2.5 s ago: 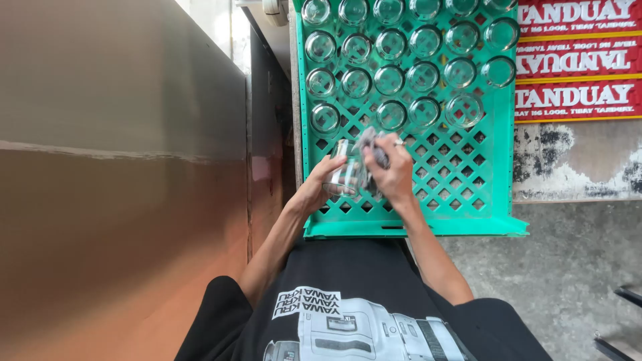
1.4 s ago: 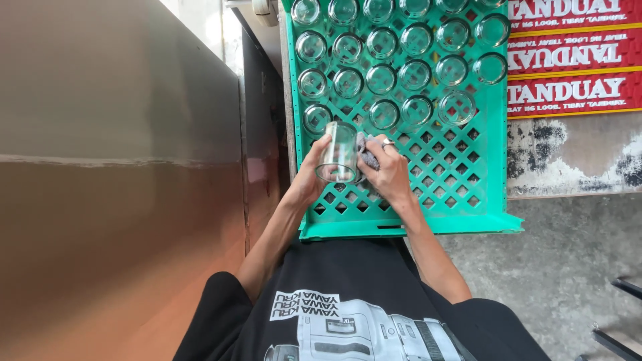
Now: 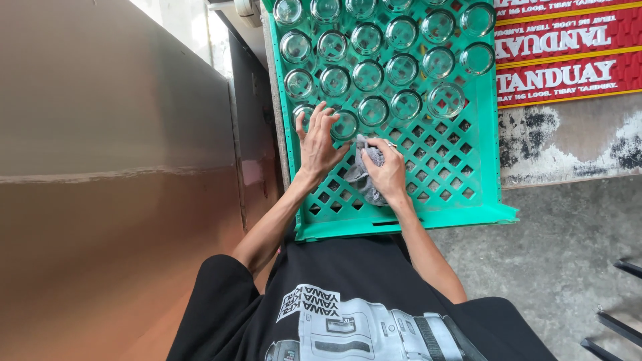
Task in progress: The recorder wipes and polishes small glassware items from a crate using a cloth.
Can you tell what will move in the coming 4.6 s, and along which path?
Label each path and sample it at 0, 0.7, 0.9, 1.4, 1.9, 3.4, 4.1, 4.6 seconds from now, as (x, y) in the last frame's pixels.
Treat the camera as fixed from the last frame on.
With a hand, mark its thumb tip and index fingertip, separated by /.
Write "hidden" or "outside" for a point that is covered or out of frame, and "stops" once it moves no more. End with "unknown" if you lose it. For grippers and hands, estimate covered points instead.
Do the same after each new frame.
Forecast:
clear drinking glass: (373, 110) (373, 110) (373, 110) (373, 110) (369, 150) (366, 164) (384, 171) (378, 173)
gray cloth: (367, 170) (369, 169) (386, 179) (384, 199) (403, 186) (395, 181) (411, 172) (406, 173)
left hand: (348, 144)/(336, 118) (355, 137)/(344, 104) (383, 136)/(367, 100) (384, 142)/(369, 104) (384, 170)/(364, 129) (353, 142)/(368, 146) (369, 148)/(389, 148) (375, 162)/(378, 152)
right hand: (362, 151)/(368, 141) (365, 151)/(371, 142) (380, 154)/(386, 145) (373, 176)/(378, 159) (408, 161)/(400, 154) (388, 173)/(386, 164) (401, 162)/(400, 155) (395, 164)/(395, 156)

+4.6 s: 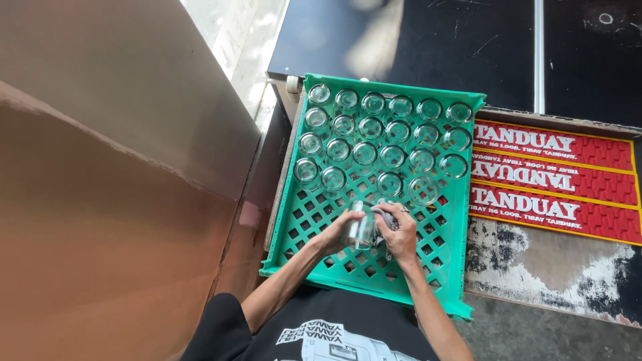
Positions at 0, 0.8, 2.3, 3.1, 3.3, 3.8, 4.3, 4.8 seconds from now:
left hand: (360, 212)/(364, 209) (346, 200)/(362, 207) (354, 204)/(368, 213) (349, 204)/(359, 208) (349, 208)/(363, 211) stops
right hand: (376, 215)/(377, 207) (370, 222)/(372, 213) (380, 215)/(382, 207) (366, 225)/(368, 217) (371, 217)/(374, 210) (373, 217)/(376, 209) (372, 218)/(373, 211) (378, 218)/(379, 212)

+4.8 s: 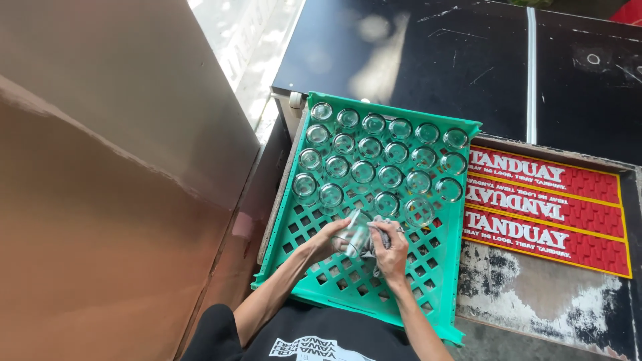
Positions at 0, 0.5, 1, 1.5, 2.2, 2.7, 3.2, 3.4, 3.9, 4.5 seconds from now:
left hand: (348, 219)/(360, 224) (344, 217)/(355, 208) (347, 217)/(356, 224) (353, 226)/(359, 230) (351, 224)/(356, 225) (346, 220)/(355, 222) (345, 221)/(361, 224) (347, 218)/(365, 222) (350, 226)/(359, 232) (346, 218)/(364, 228)

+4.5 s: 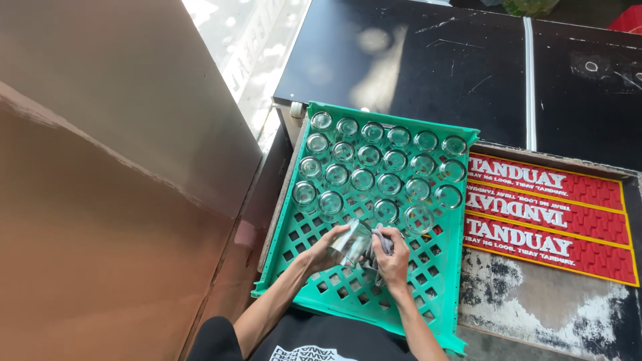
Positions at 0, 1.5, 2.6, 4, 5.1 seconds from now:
left hand: (347, 225)/(365, 236) (348, 228)/(360, 232) (350, 229)/(366, 233) (340, 221)/(364, 221) (342, 222)/(354, 228)
right hand: (375, 236)/(379, 232) (371, 239)/(374, 232) (377, 236)/(383, 230) (376, 234)/(379, 227) (363, 240)/(365, 234)

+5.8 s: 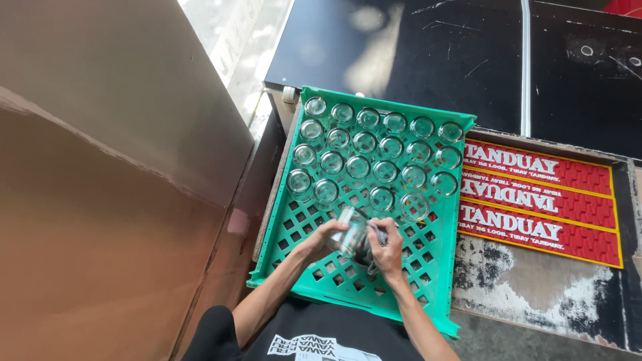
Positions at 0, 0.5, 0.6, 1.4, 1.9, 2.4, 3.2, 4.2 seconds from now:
clear drinking glass: (348, 231) (343, 225) (344, 226) (349, 217) (351, 205) (356, 200) (349, 196) (349, 196)
clear drinking glass: (381, 200) (381, 200) (381, 200) (381, 200) (381, 200) (381, 200) (381, 200) (351, 227)
left hand: (344, 224)/(360, 219) (336, 212)/(358, 215) (337, 214)/(359, 218) (361, 229)/(351, 194) (364, 222)/(349, 186) (366, 218)/(360, 182) (375, 227)/(370, 189) (358, 232)/(351, 217)
right hand: (370, 228)/(374, 223) (360, 235)/(363, 231) (364, 231)/(368, 228) (374, 221)/(379, 218) (379, 220)/(383, 217) (385, 221)/(390, 219) (391, 221)/(395, 219) (377, 226)/(380, 219)

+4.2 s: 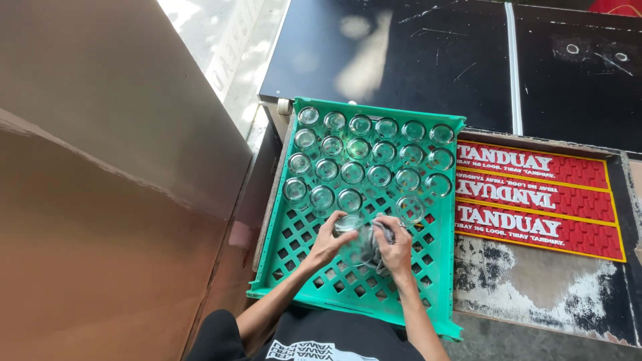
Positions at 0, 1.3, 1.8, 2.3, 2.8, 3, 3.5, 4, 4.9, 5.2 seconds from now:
clear drinking glass: (350, 230) (338, 244) (333, 247) (337, 245) (336, 237) (336, 238) (336, 236) (340, 239) (344, 244) (349, 246)
gray cloth: (375, 246) (358, 258) (353, 266) (356, 259) (353, 260) (352, 262) (352, 265) (356, 263) (365, 260) (374, 254)
left hand: (357, 233)/(350, 220) (342, 234)/(332, 231) (333, 231)/(338, 238) (336, 229)/(344, 233) (331, 224)/(341, 229) (331, 223)/(341, 227) (324, 221)/(337, 228) (333, 222)/(348, 230) (343, 232)/(346, 231) (349, 241)/(353, 232)
right hand: (375, 226)/(378, 219) (350, 246)/(352, 236) (347, 245)/(348, 240) (356, 237)/(358, 232) (352, 236)/(353, 231) (349, 243)/(350, 237) (347, 246)/(348, 240) (354, 244)/(355, 238) (356, 247)/(358, 239) (368, 238)/(371, 231)

